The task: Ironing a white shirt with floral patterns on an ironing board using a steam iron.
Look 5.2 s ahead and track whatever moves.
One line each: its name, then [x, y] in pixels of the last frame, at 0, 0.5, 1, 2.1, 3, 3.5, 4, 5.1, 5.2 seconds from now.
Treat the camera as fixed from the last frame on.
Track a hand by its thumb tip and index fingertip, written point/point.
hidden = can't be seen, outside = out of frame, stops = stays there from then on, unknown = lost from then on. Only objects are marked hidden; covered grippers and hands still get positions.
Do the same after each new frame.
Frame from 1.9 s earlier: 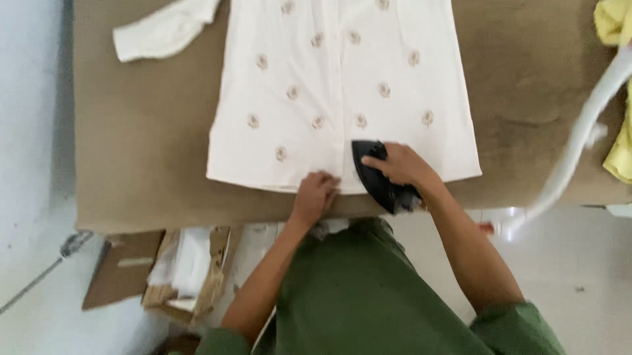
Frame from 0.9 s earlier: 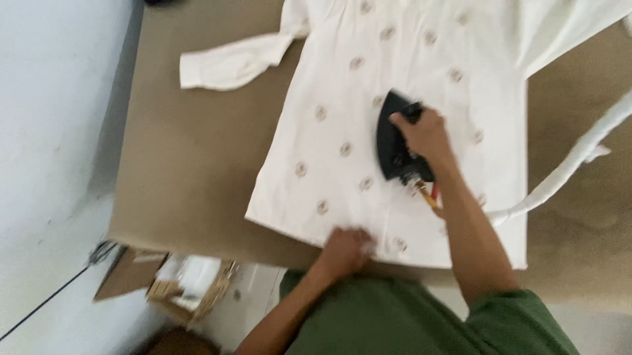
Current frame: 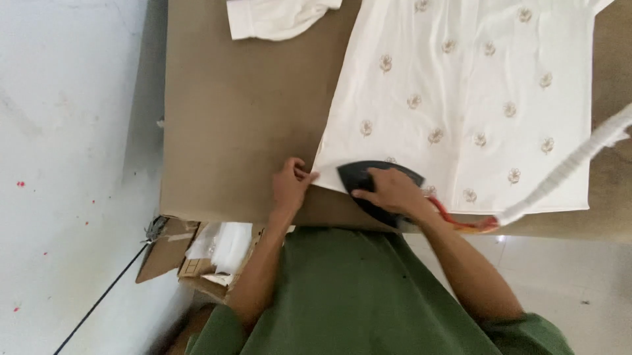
black steam iron: [380, 189] [344, 197] [350, 185] [339, 151] [427, 45] [376, 177] [401, 107] [522, 119] [557, 114]
white floral shirt: [466, 84] [472, 74] [469, 69] [469, 79] stops
left hand: [313, 175]/[301, 167] [349, 34]/[349, 50] outside [299, 80]/[293, 88] [340, 92]/[327, 91] [321, 178]/[317, 187] [312, 189]/[310, 192] [387, 113]/[373, 96] [388, 112]/[374, 94]
right hand: [353, 197]/[369, 188] [316, 210]/[332, 196] [329, 187]/[345, 180] [326, 148]/[343, 151] [426, 3]/[442, 24] [351, 161]/[368, 157] [381, 84]/[397, 92] [530, 84]/[540, 95] [563, 82]/[574, 98]

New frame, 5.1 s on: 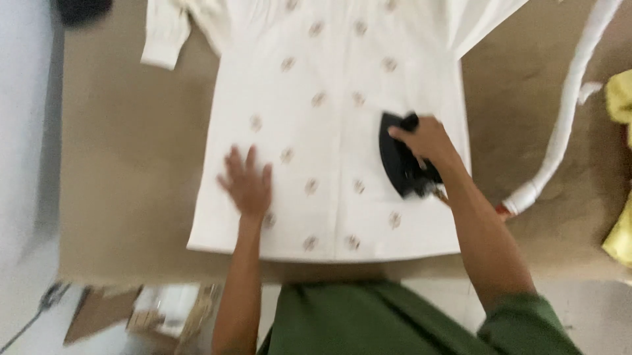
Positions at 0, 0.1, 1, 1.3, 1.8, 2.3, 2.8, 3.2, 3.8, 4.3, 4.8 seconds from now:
black steam iron: [407, 156] [436, 150] [474, 201] [500, 193] [413, 188] [362, 209] [429, 218] [515, 177] [521, 182] [521, 182] hidden
white floral shirt: [338, 118] [338, 118] [338, 118] [338, 118] [338, 118] [338, 118] [338, 118] [338, 118] [325, 165] [295, 236] [285, 346]
left hand: [268, 161]/[253, 145] [268, 159]/[253, 144] [325, 218]/[324, 206] [317, 202]/[315, 193] [327, 207]/[325, 196] [311, 211]/[309, 202] [289, 202]/[285, 195] [219, 193]/[196, 183] [186, 259]/[173, 264] [236, 183]/[233, 167] [275, 296]/[279, 295]
right hand: [390, 127]/[409, 135] [419, 124]/[437, 137] [469, 175]/[486, 191] [500, 171]/[522, 189] [399, 182]/[418, 172] [349, 186]/[363, 189] [420, 199]/[432, 203] [522, 156]/[546, 158] [440, 285]/[447, 283] [373, 209]/[385, 188] outside

